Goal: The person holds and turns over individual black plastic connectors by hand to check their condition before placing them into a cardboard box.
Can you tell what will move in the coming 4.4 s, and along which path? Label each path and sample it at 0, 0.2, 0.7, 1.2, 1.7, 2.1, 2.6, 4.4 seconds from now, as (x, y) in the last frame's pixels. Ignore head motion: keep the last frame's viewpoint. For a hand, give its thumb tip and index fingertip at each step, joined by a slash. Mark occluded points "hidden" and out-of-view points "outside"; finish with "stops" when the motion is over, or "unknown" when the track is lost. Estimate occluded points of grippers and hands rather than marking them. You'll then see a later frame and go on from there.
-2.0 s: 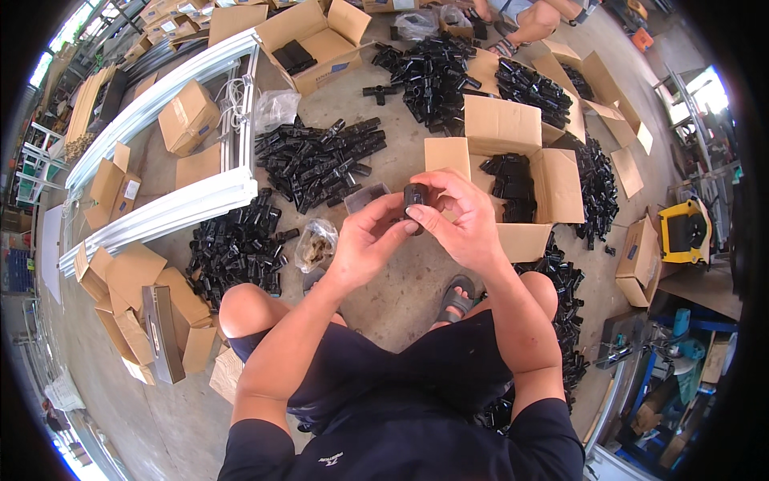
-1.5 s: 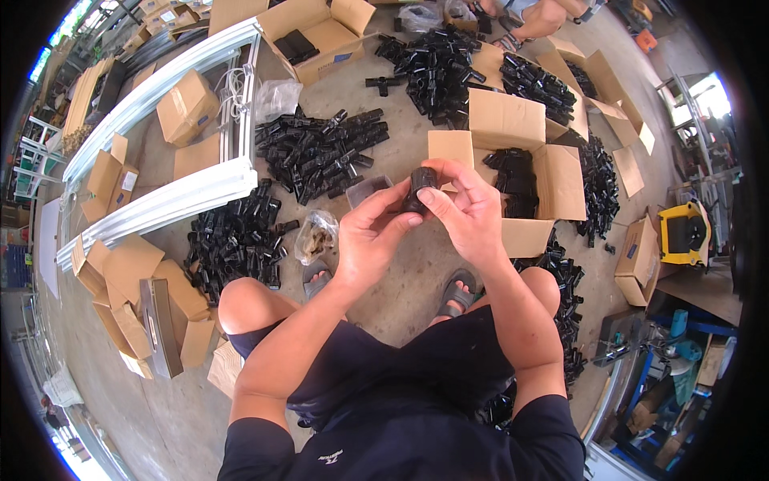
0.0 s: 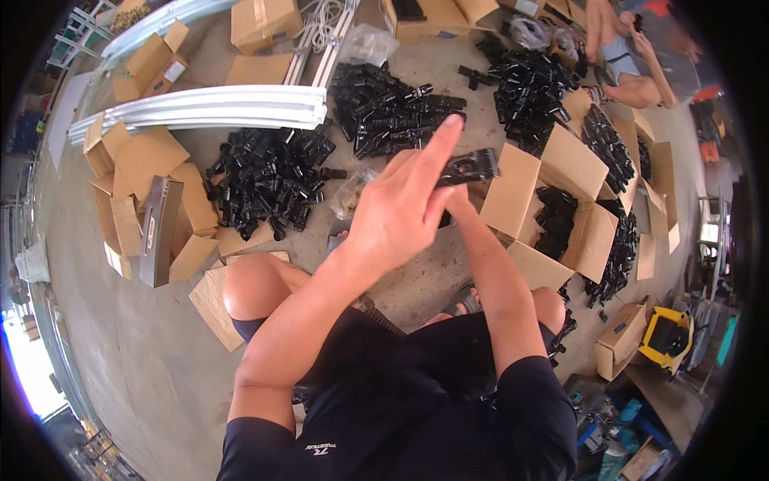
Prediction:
black plastic connector: (466, 167) (439, 198) (427, 217) (426, 201) (423, 166) (376, 124) (381, 134) (446, 176)
left hand: (444, 190)/(447, 119) (411, 215)/(438, 158) (399, 227)/(430, 183) (407, 212)/(437, 168) (403, 180)/(411, 156) (372, 139)/(364, 119) (376, 146)/(374, 130) (435, 189)/(437, 171)
right hand: (432, 164)/(431, 159) (470, 124)/(467, 113) (446, 218)/(446, 208) (435, 202)/(437, 198) (444, 180)/(447, 167) (371, 216)/(375, 217) (386, 202)/(384, 199) (457, 181)/(461, 186)

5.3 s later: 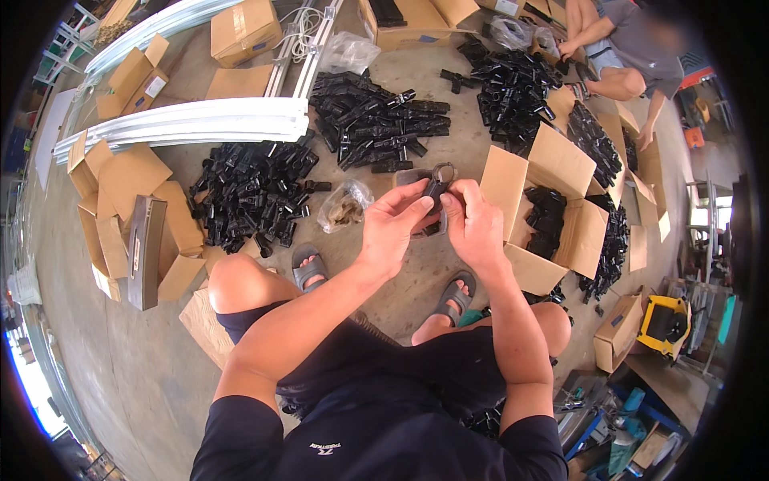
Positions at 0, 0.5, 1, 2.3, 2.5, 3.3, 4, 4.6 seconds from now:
black plastic connector: hidden hidden hidden hidden hidden hidden (505, 216) (436, 224)
left hand: (427, 201)/(429, 184) (426, 201)/(428, 184) (426, 200)/(428, 183) (275, 179)/(266, 153) (299, 195)/(292, 166) (427, 271)/(424, 255) (469, 229)/(478, 220) (425, 212)/(447, 215)
right hand: (446, 193)/(453, 198) (447, 193)/(454, 199) (448, 192)/(454, 196) (464, 207)/(475, 210) (517, 216)/(526, 214) (532, 234)/(534, 232) (515, 200)/(515, 193) (462, 215)/(463, 188)

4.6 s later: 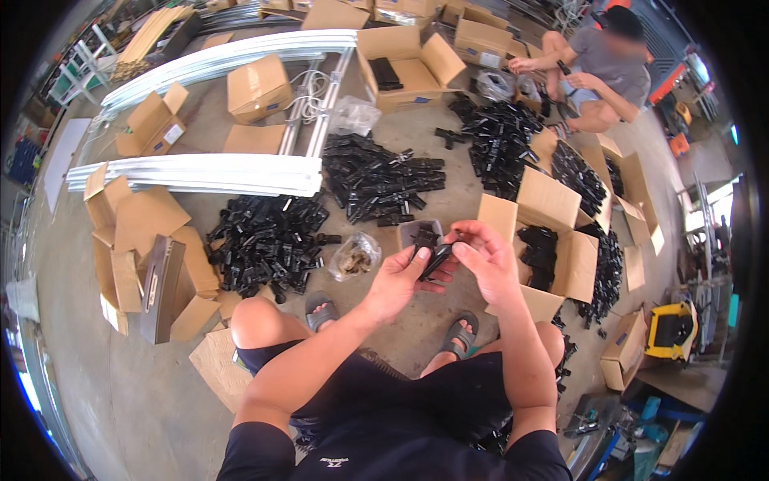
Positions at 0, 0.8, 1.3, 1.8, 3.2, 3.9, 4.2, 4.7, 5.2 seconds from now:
black plastic connector: (435, 259) (450, 249) (458, 241) (460, 242) (446, 254) (447, 252) (448, 252) (446, 254) (409, 216)
left hand: (425, 250)/(444, 252) (442, 253)/(450, 248) (449, 254)/(446, 246) (455, 259)/(448, 248) (440, 277)/(438, 249) (438, 276)/(439, 250) (439, 275)/(439, 247) (434, 277)/(440, 248) (407, 239)/(388, 198)
right hand: (456, 249)/(455, 227) (463, 243)/(461, 224) (471, 235)/(468, 219) (474, 239)/(471, 221) (449, 269)/(457, 239) (454, 260)/(458, 236) (454, 261)/(458, 233) (450, 262)/(455, 236) (432, 229)/(438, 232)

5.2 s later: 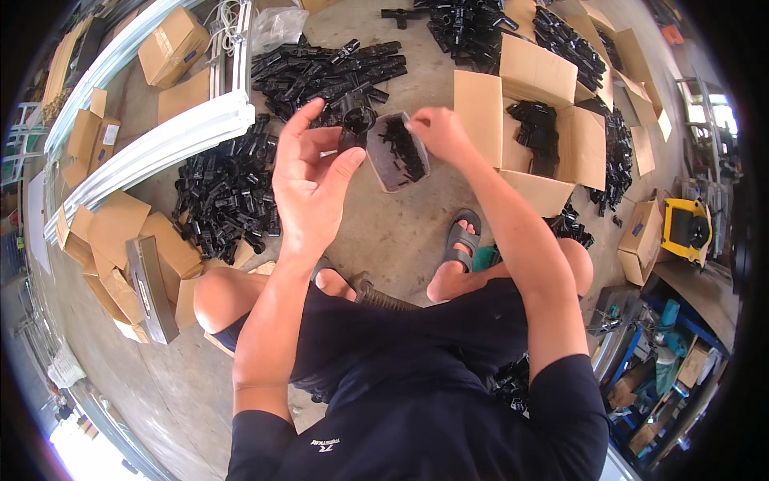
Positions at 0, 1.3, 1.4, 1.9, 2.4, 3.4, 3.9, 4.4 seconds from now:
black plastic connector: (354, 123) (389, 184) (388, 192) (369, 156) (277, 118) (336, 150) (337, 140) (338, 131)
left hand: (359, 155)/(321, 106) (377, 188)/(380, 119) (375, 195)/(382, 125) (356, 183)/(350, 143) (285, 158)/(256, 127) (332, 169)/(313, 109) (343, 174)/(337, 111) (333, 156)/(312, 117)
right hand: (407, 125)/(416, 125) (403, 166)/(394, 159) (399, 176)/(388, 169) (410, 148)/(403, 137) (355, 142)/(354, 138) (364, 155)/(347, 142) (375, 162)/(354, 146) (378, 119)/(375, 97)

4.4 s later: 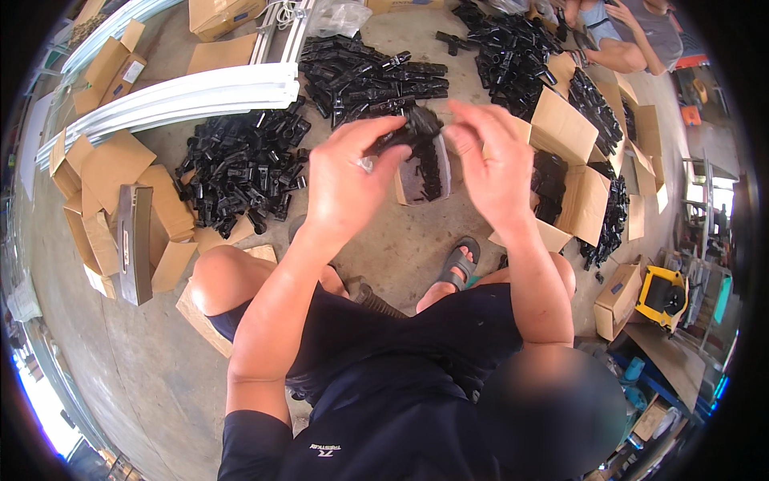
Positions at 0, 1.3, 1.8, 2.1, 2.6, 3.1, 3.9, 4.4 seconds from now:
black plastic connector: (412, 130) (322, 75) (453, 119) (471, 128) (465, 128) (465, 123) (473, 132) (474, 133)
left hand: (399, 151)/(392, 109) (303, 94)/(313, 77) (435, 130)/(440, 114) (449, 139)/(453, 123) (449, 139)/(451, 123) (450, 140)/(451, 123) (459, 147)/(458, 131) (460, 149)/(461, 132)
right hand: (451, 131)/(455, 111) (357, 179)/(354, 175) (494, 140)/(492, 127) (490, 143)/(492, 131) (487, 140)/(488, 132) (477, 136)/(485, 143) (481, 139)/(491, 151) (484, 143)/(494, 150)

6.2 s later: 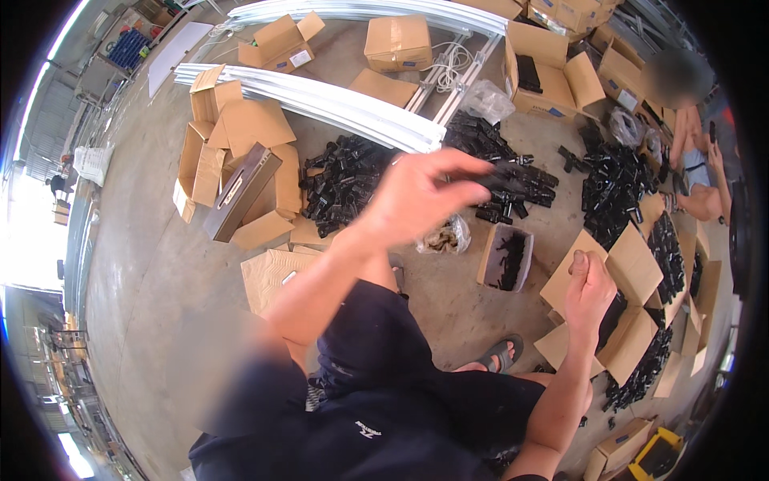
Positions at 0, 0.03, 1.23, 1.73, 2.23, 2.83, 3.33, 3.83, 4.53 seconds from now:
black plastic connector: (499, 180) (480, 174) hidden hidden hidden hidden hidden hidden hidden
left hand: (476, 194)/(482, 170) (453, 185)/(458, 162) outside/(504, 444) outside/(529, 427) (222, 269)/(318, 214) (301, 330)/(321, 319) (487, 297)/(485, 254) (521, 312)/(524, 294) (565, 284)/(574, 288)
right hand: (580, 252)/(580, 268) (579, 251)/(579, 267) (587, 308)/(540, 266) (601, 337)/(571, 293) (633, 363)/(595, 301) (706, 370)/(693, 322) (600, 301)/(598, 306) (592, 283)/(588, 293) (600, 295)/(599, 296)

